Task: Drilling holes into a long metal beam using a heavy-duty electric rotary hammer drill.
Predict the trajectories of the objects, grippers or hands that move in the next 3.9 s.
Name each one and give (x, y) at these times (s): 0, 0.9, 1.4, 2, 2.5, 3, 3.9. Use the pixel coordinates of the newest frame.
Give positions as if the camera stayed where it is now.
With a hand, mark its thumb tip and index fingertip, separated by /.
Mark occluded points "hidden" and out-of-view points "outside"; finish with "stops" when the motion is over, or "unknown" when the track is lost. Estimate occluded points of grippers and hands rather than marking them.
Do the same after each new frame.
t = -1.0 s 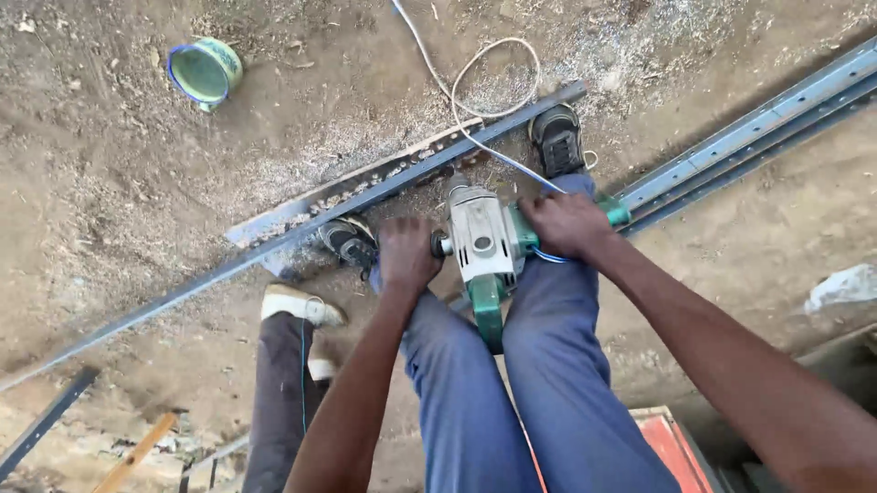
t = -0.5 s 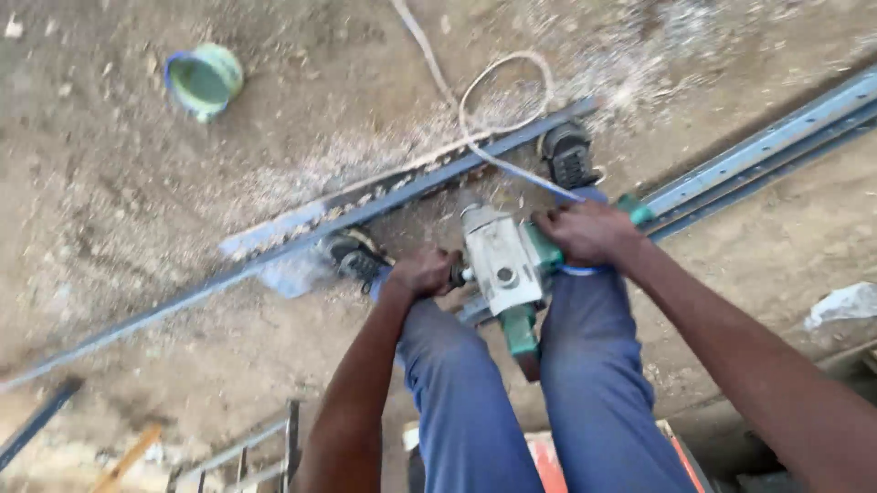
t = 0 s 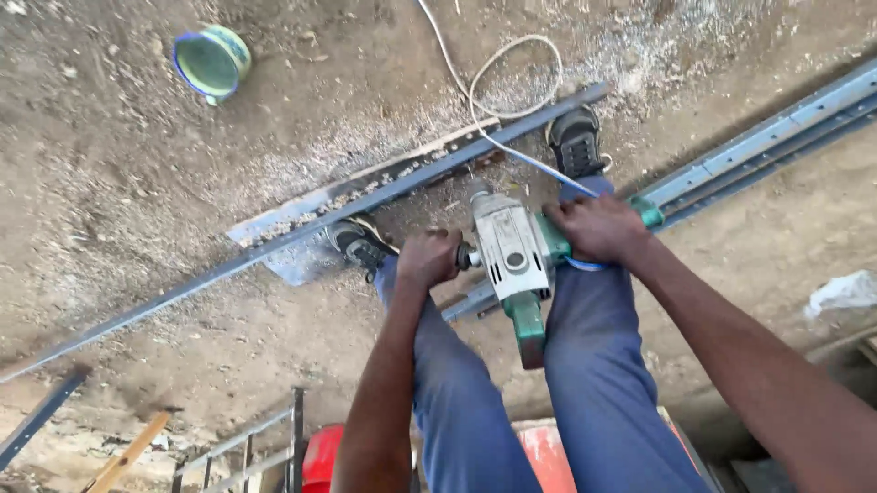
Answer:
green and silver electric drill: (513, 255) (493, 273) (502, 274) (505, 265) (503, 264) (496, 263) (493, 262)
left hand: (452, 260)/(450, 248) (412, 238)/(429, 248) (415, 240)/(427, 243) (417, 253)/(425, 252) (423, 258)/(428, 258) (421, 250)/(424, 251) (417, 242)/(418, 242)
right hand: (580, 240)/(553, 210) (542, 270)/(537, 229) (566, 274)/(541, 236) (570, 257)/(544, 220) (570, 252)/(544, 217) (566, 248)/(546, 218) (568, 244)/(547, 217)

